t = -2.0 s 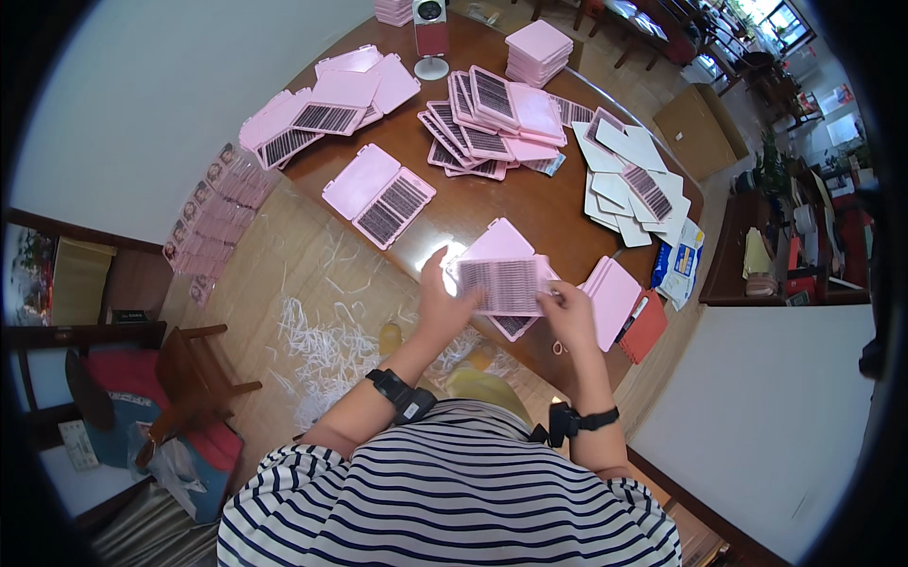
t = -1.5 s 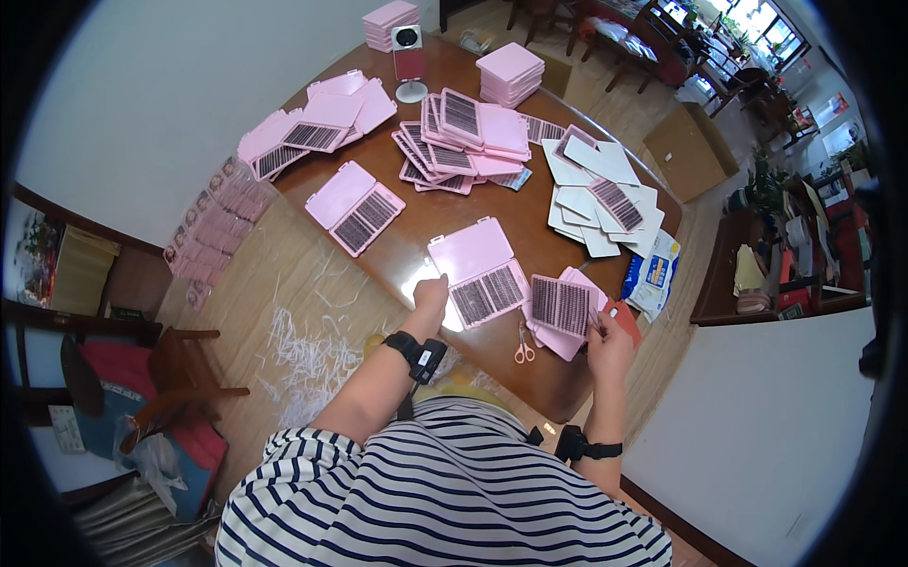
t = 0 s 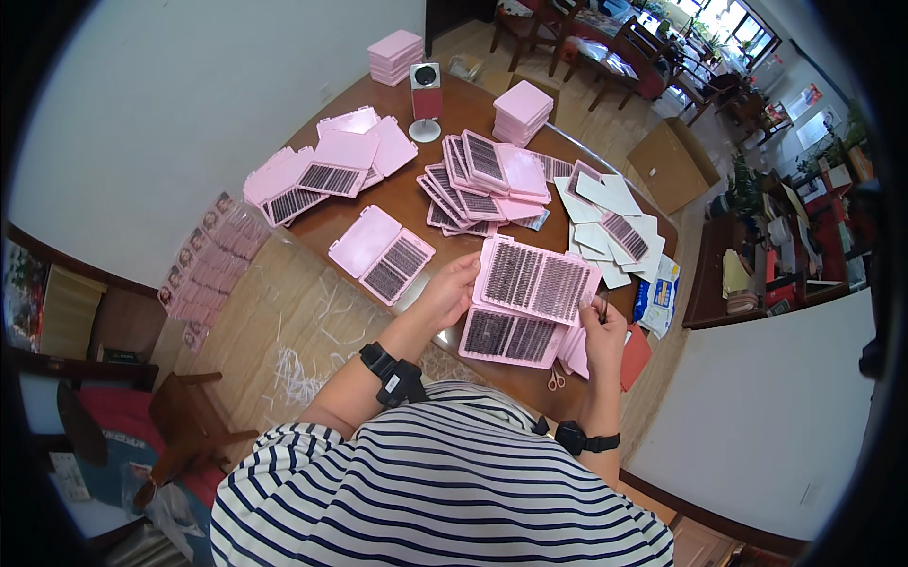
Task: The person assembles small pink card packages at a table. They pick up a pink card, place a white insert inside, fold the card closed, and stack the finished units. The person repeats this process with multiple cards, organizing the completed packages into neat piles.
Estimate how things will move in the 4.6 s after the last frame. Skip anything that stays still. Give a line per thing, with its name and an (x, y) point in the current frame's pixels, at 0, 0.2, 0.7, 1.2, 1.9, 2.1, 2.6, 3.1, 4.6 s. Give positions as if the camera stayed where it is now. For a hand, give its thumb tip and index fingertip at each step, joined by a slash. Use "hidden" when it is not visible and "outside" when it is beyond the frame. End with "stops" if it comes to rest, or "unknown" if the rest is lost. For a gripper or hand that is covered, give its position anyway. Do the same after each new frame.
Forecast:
pink plastic lash case: (525, 306) (525, 305) (526, 304) (527, 305) (516, 301) (511, 315) (516, 274) (544, 335) (592, 345)
white-backed eyelash card: (535, 282) (532, 280) (531, 282) (533, 283) (522, 276) (520, 287) (511, 246) hidden hidden
dark tweezers: (600, 310) (599, 308) (595, 308) (590, 309) (585, 302) (589, 284) (566, 328) (584, 337) (612, 384)
left hand: (479, 262)/(496, 252) (479, 260)/(496, 252) (483, 263)/(499, 254) (487, 267)/(502, 256) (476, 260)/(489, 246) (477, 265)/(491, 250) (467, 268)/(481, 251) (536, 322)/(542, 314) (600, 283)/(604, 280)
right hand: (582, 303)/(577, 301) (578, 302)/(574, 300) (575, 301)/(571, 298) (575, 301)/(574, 293) (565, 301)/(565, 306) (574, 277)/(564, 295) (583, 300)/(553, 297) (570, 328)/(561, 329) (610, 376)/(608, 378)

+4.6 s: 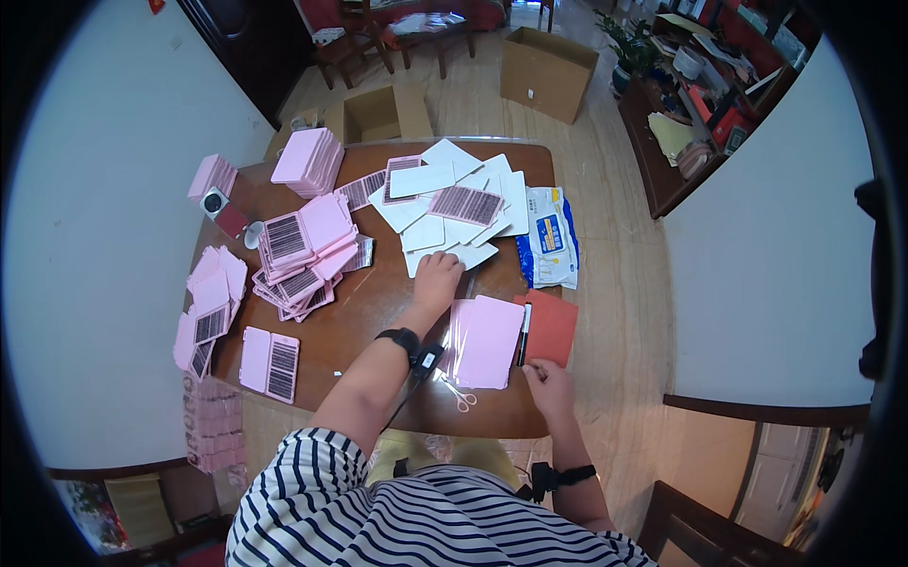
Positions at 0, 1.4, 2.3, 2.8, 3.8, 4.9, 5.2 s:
white-backed eyelash card: (461, 258) (253, 410) (248, 414) (231, 412) (230, 396) (240, 391) (227, 389)
dark tweezers: (538, 370) (314, 372) (312, 386) (354, 378) hidden (354, 366) (349, 385)
left hand: (457, 276)/(462, 269) (261, 345)/(302, 324) (266, 343)/(311, 331) (240, 348)/(275, 330) (217, 373)/(239, 349) (281, 390)/(276, 370) (275, 387)/(273, 367)
right hand: (526, 365)/(533, 364) (313, 378)/(323, 375) (303, 392)/(314, 391) (340, 383)/(351, 380) (409, 444)/(416, 434) (345, 372)/(350, 374) (350, 391)/(351, 398)

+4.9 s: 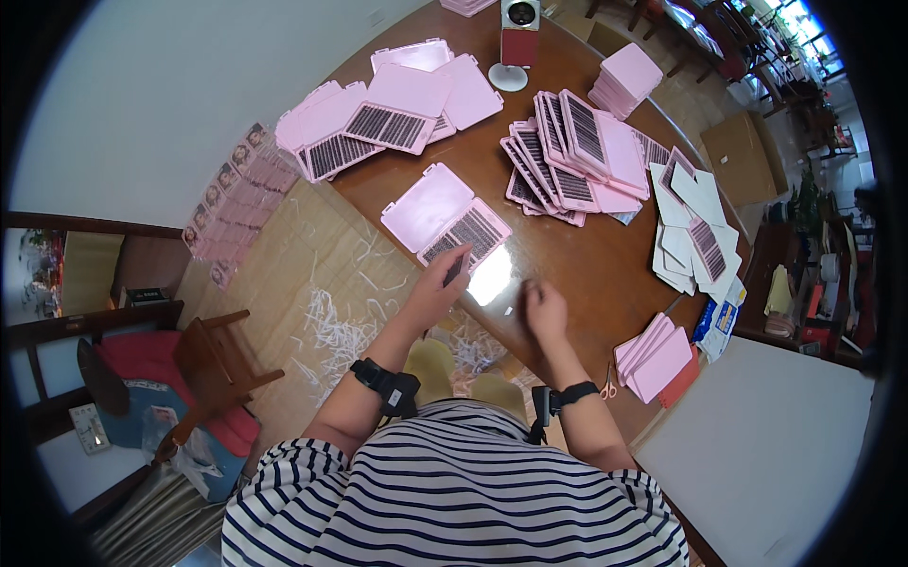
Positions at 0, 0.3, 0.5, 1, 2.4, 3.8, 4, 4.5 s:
pink plastic lash case: (445, 223) (445, 223) (445, 223) (449, 226) (584, 331) (583, 350) stops
white-backed eyelash card: (455, 268) (453, 263) (459, 285) (539, 305) (599, 315) (596, 332) stops
dark tweezers: (538, 293) (520, 309) (527, 277) (582, 315) (659, 344) (652, 358) stops
left hand: (459, 274)/(464, 246) (472, 275)/(463, 240) (505, 312)/(496, 250) (403, 227)/(391, 229) (544, 277)/(566, 277) (542, 297)/(566, 293) stops
right hand: (525, 294)/(522, 295) (517, 316)/(511, 321) (509, 285)/(508, 297) (574, 315)/(582, 313) (642, 338)/(639, 330) (638, 354)/(638, 343) stops

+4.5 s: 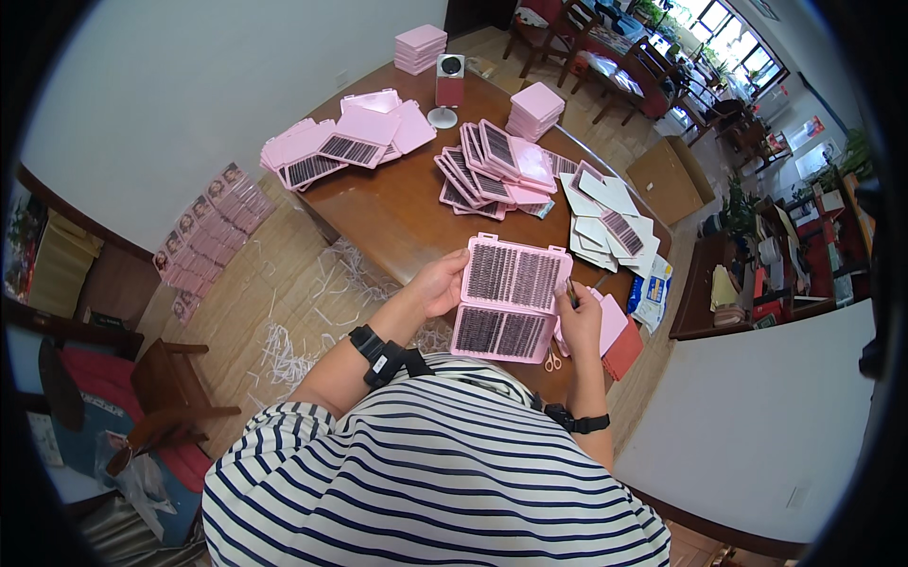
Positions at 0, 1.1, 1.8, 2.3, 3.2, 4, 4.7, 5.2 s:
pink plastic lash case: (511, 301) (502, 301) (531, 307) (549, 337) (579, 330) (602, 331) stops
white-backed eyelash card: hidden hidden hidden hidden hidden (599, 267) (552, 279) (537, 289)
dark tweezers: (572, 293) (561, 300) (576, 306) (603, 323) (595, 362) (609, 296) (575, 265) (538, 275)
left hand: (466, 251)/(486, 249) (461, 245)/(477, 242) (520, 289)/(525, 267) (557, 310)/(564, 308) (590, 284)/(583, 276) (579, 233)/(588, 234) (548, 234)/(560, 223) (531, 245)/(548, 234)
right hand: (559, 289)/(558, 284) (546, 299)/(540, 290) (561, 295)/(555, 303) (583, 315)/(580, 327) (590, 357)/(590, 355) (604, 292)/(618, 281) (582, 266)/(573, 268) (542, 278)/(538, 280)

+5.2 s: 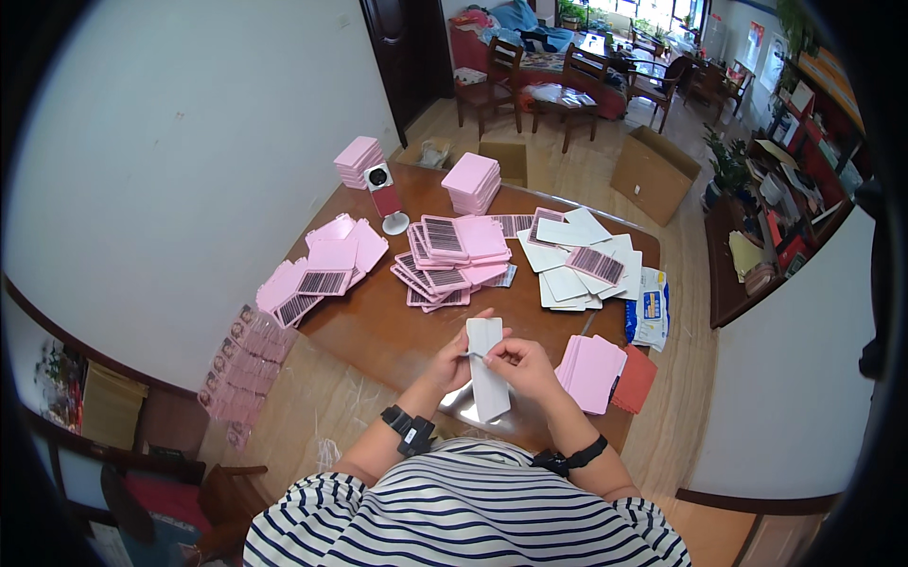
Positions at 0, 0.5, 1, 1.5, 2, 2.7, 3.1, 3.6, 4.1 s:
white-backed eyelash card: (488, 369) (386, 386) (348, 399) (329, 395) (292, 377) (301, 385) (304, 367) (333, 343) (320, 320)
dark tweezers: (484, 356) (487, 421) (402, 427) (354, 373) (383, 387) (335, 355) (369, 354) (406, 351) (435, 367)
left hand: (465, 332)/(490, 312) (343, 361)/(366, 333) (313, 370)/(343, 349) (299, 361)/(331, 340) (262, 347)/(291, 323) (270, 351)/(308, 330) (276, 340)/(299, 322) (354, 365)/(342, 305) (325, 312)/(315, 291)
right hand: (487, 358)/(487, 360) (478, 429)/(480, 424) (394, 433)/(396, 431) (338, 377)/(345, 373) (373, 392)/(383, 388) (329, 356)/(336, 355) (426, 450)/(434, 441) (396, 359)/(395, 362) (422, 381)/(431, 377)

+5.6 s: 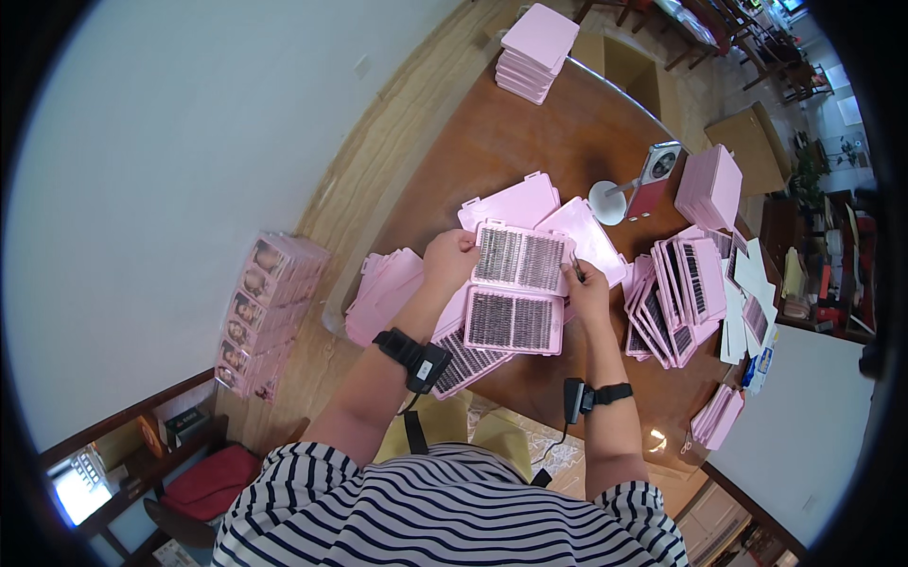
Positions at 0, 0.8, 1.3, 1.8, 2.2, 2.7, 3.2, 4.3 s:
pink plastic lash case: (518, 289) (523, 294) (567, 350) (615, 477) (635, 516) (678, 470) (703, 440) (718, 415)
white-backed eyelash card: (522, 259) (527, 263) (573, 311) (623, 459) (652, 503) hidden hidden hidden
dark tweezers: (579, 269) (569, 272) (644, 322) (667, 456) (674, 497) (703, 480) (718, 448) (721, 435)
left hand: (476, 250)/(473, 241) (486, 258)/(484, 247) (518, 302)/(518, 291) (620, 453)/(636, 470) (638, 521)/(638, 528) (676, 481)/(682, 465) (707, 450)/(707, 439) (739, 349)/(755, 323)
right hand: (563, 266)/(563, 267) (567, 271)/(572, 274) (623, 329)/(623, 303) (652, 463)/(649, 454) (664, 496)/(662, 487) (700, 473)/(692, 473) (715, 443)/(707, 446) (715, 436)/(716, 441)

